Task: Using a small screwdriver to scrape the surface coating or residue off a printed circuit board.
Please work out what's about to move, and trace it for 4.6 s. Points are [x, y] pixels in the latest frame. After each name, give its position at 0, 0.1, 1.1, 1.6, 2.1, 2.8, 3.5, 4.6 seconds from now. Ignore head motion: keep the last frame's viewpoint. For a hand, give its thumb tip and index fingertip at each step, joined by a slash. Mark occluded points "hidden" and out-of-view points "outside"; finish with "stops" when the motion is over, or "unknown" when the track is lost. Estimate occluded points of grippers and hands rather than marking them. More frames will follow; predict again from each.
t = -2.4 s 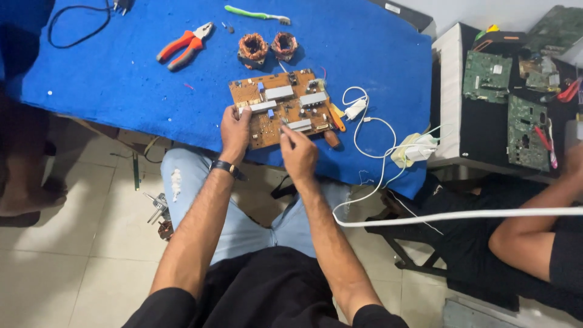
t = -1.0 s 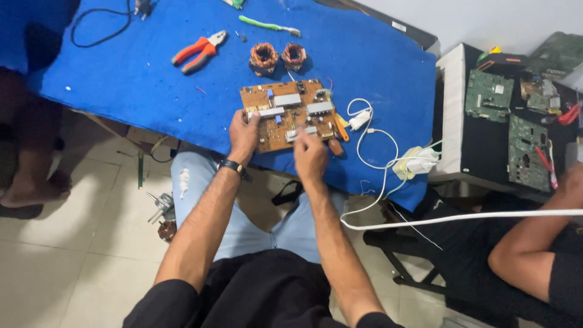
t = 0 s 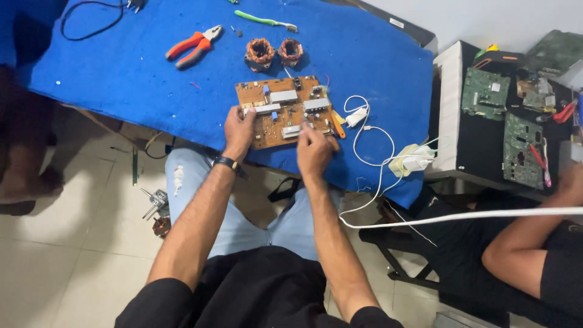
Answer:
small metal screwdriver: [306, 127] [292, 128] [303, 126] [308, 125] [311, 126] [291, 131] [288, 131] [305, 124]
right hand: [303, 131]/[301, 123] [288, 136]/[287, 128] [300, 136]/[298, 131] [308, 133]/[308, 125] [308, 135]/[309, 124] [288, 139]/[287, 131] [284, 137]/[283, 128] [302, 132]/[304, 121]

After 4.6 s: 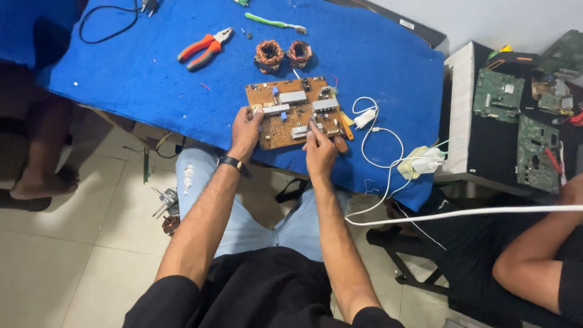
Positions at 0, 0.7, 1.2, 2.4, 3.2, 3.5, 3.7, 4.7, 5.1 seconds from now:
small metal screwdriver: [312, 126] [310, 127] [311, 128] [295, 130] [301, 140] [304, 143] [309, 137] [311, 125] [304, 126]
left hand: [264, 111]/[260, 111] [264, 111]/[260, 114] [262, 110]/[260, 112] [269, 99]/[263, 110] [261, 105]/[254, 114] [263, 107]/[257, 112] [261, 109]/[256, 115] [264, 104]/[259, 109] [265, 102]/[261, 106]
right hand: [309, 134]/[310, 123] [305, 136]/[306, 123] [306, 135]/[309, 122] [294, 137]/[291, 128] [302, 140]/[300, 135] [307, 142]/[304, 138] [311, 138]/[311, 134] [309, 132]/[308, 123] [301, 132]/[300, 122]

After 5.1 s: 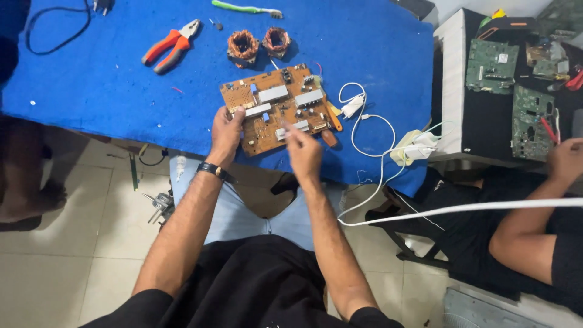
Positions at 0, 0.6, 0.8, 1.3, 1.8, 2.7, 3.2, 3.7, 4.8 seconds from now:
small metal screwdriver: [288, 128] [305, 122] [299, 127] [289, 132] [281, 134] [311, 130] [296, 135] [274, 149] [304, 138]
right hand: [285, 136]/[283, 125] [301, 133]/[302, 122] [294, 136]/[292, 127] [284, 140]/[280, 135] [281, 142]/[278, 133] [309, 134]/[310, 124] [294, 140]/[291, 130] [275, 154]/[272, 145] [302, 133]/[310, 133]

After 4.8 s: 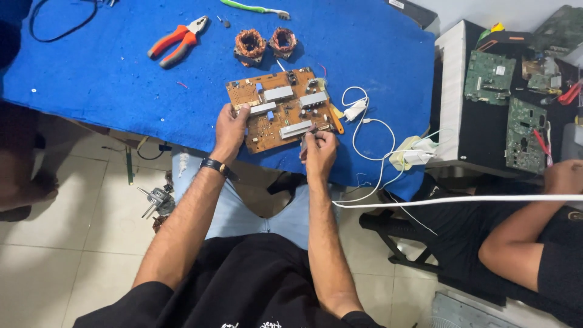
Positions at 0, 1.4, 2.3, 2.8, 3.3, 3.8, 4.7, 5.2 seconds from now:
right hand: [305, 134]/[312, 134] [311, 136]/[308, 144] stops

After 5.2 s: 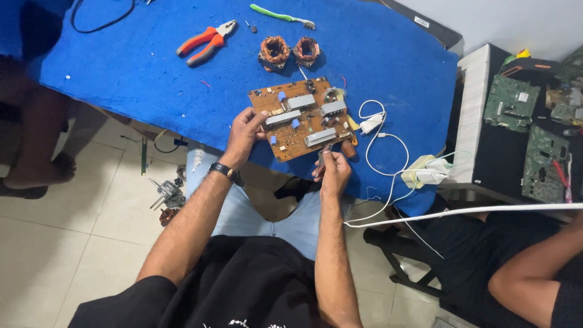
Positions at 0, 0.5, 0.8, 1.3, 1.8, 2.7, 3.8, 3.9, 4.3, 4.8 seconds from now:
left hand: [267, 112]/[261, 121] [268, 112]/[262, 123] [265, 109]/[261, 124] [271, 115]/[265, 122] [275, 129]/[267, 122] [275, 119]/[271, 107] [271, 122]/[269, 109] [272, 122]/[269, 109] [273, 125]/[268, 110] [273, 118]/[270, 109]

